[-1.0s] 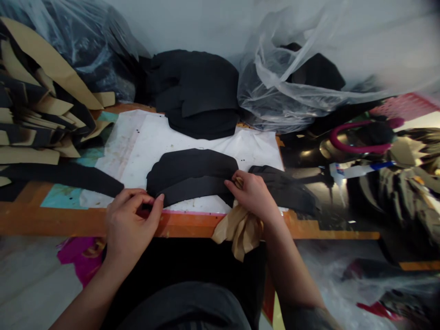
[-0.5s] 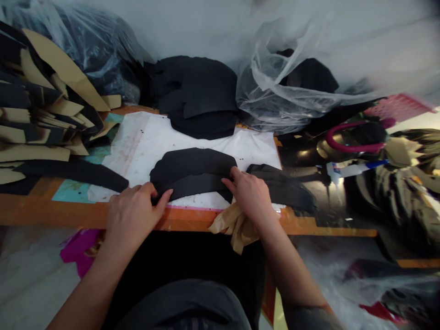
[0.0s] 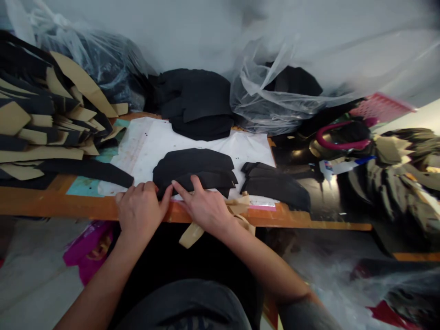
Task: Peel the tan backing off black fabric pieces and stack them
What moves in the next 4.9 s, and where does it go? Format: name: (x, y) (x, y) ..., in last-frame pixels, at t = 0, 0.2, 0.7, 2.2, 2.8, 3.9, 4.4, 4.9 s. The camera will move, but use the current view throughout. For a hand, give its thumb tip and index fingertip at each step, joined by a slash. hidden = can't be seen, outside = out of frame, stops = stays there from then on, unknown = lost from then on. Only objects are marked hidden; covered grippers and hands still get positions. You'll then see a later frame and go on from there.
bunch of tan backing paper: (230, 215) (230, 215) (233, 216) (215, 257) (209, 261) (200, 258) (217, 258) hidden
curved black fabric strip: (86, 169) (86, 169) (86, 169) (157, 199) (151, 208) (151, 210) (161, 208) (152, 209)
left hand: (170, 187)/(156, 193) (163, 193)/(157, 191) (154, 207)/(135, 182) (190, 208)/(207, 191) (188, 208)/(204, 191) (182, 201)/(188, 201) (189, 210)/(194, 203) (201, 207)/(184, 213)
right hand: (183, 200)/(178, 180) (182, 199)/(178, 179) (189, 201)/(186, 178) (205, 212)/(211, 213) (201, 214)/(201, 214) (205, 207)/(206, 207) (212, 219)/(213, 222) (206, 222)/(209, 218)

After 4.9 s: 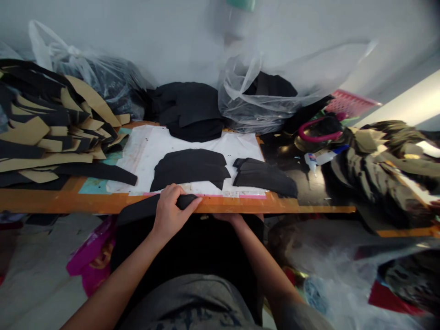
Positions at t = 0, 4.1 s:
curved black fabric strip: (155, 205) (188, 173)
right hand: (204, 212)/(207, 210) (266, 190)/(280, 180)

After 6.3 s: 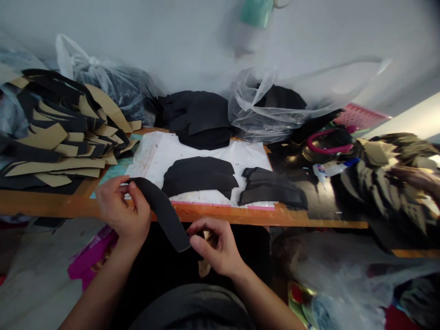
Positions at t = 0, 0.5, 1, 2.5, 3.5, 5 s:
curved black fabric strip: (162, 209) (159, 217) (156, 223) (170, 229) (178, 186) (198, 180)
tan backing paper strip: (205, 264) (209, 273) (215, 269) (154, 267) (154, 267) hidden
right hand: (190, 237)/(187, 236) (185, 241)/(192, 249) (196, 230)/(186, 223) (250, 207)/(251, 192) (207, 247)/(204, 241) (220, 183)/(218, 162)

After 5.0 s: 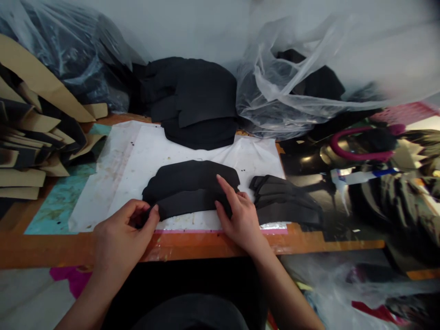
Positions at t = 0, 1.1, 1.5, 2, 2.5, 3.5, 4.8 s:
curved black fabric strip: (189, 201) (187, 202) (187, 203) (186, 204) (183, 209) (191, 202) (191, 202)
curved black fabric strip: hidden hidden hidden hidden hidden (167, 249) (141, 239)
curved black fabric strip: hidden hidden hidden hidden hidden (165, 234) (90, 223)
left hand: (155, 207)/(149, 212) (150, 213)/(144, 216) (153, 209)/(147, 211) (160, 207)/(148, 209) (152, 223)/(146, 221) (151, 250)/(142, 254) (129, 254)/(151, 254)
right hand: (220, 202)/(218, 175) (220, 200)/(220, 172) (219, 200)/(219, 174) (215, 199)/(216, 177) (198, 207)/(199, 191) (183, 241)/(189, 239) (156, 256)/(168, 256)

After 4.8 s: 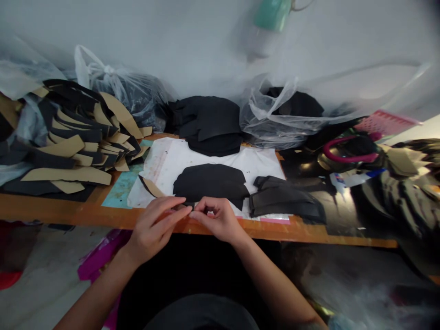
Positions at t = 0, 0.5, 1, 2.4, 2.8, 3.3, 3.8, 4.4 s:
curved black fabric strip: (180, 204) (192, 179) (181, 212) (195, 224) (213, 204) (208, 184) (209, 185) (210, 188)
curved black fabric strip: (153, 190) (146, 194) (129, 168) stops
crumpled tan backing paper: hidden hidden hidden (236, 252) (230, 231) (250, 230) (246, 228) (252, 229)
left hand: (171, 215)/(187, 211) (164, 219)/(175, 216) (166, 238)/(183, 230) (172, 215)/(170, 218) (187, 205)/(181, 209) (184, 193)/(177, 202) (184, 194)/(177, 203) (187, 196)/(176, 200)
right hand: (190, 213)/(196, 219) (212, 193)/(216, 202) (205, 223)/(215, 229) (218, 244)/(222, 218) (217, 220)/(212, 207) (234, 189)/(230, 173) (232, 188)/(229, 173) (232, 190)/(236, 179)

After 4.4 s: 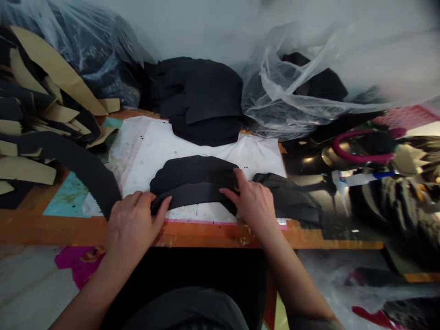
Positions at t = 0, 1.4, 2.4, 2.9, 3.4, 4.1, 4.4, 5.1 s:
curved black fabric strip: (196, 193) (187, 231) (199, 209) (199, 209) (199, 209) (199, 209) (199, 209) hidden
curved black fabric strip: (79, 160) (79, 160) (96, 210) (134, 240) (156, 264) (119, 246) (141, 302) (201, 195)
crumpled tan backing paper: (245, 238) (249, 272) (263, 218) (245, 240) (223, 278) (250, 253) (255, 294) (239, 235)
left hand: (168, 199)/(155, 202) (144, 202)/(148, 219) (130, 216)/(142, 204) (168, 244)/(185, 235) (181, 259)/(197, 256) (70, 225)/(52, 227) (164, 233)/(176, 225) (171, 200)/(167, 191)
right hand: (224, 189)/(231, 175) (221, 219)/(220, 218) (211, 204)/(210, 184) (194, 243)/(196, 247) (191, 295)/(202, 281) (291, 215)/(289, 230) (240, 262)/(241, 242) (237, 195)/(239, 200)

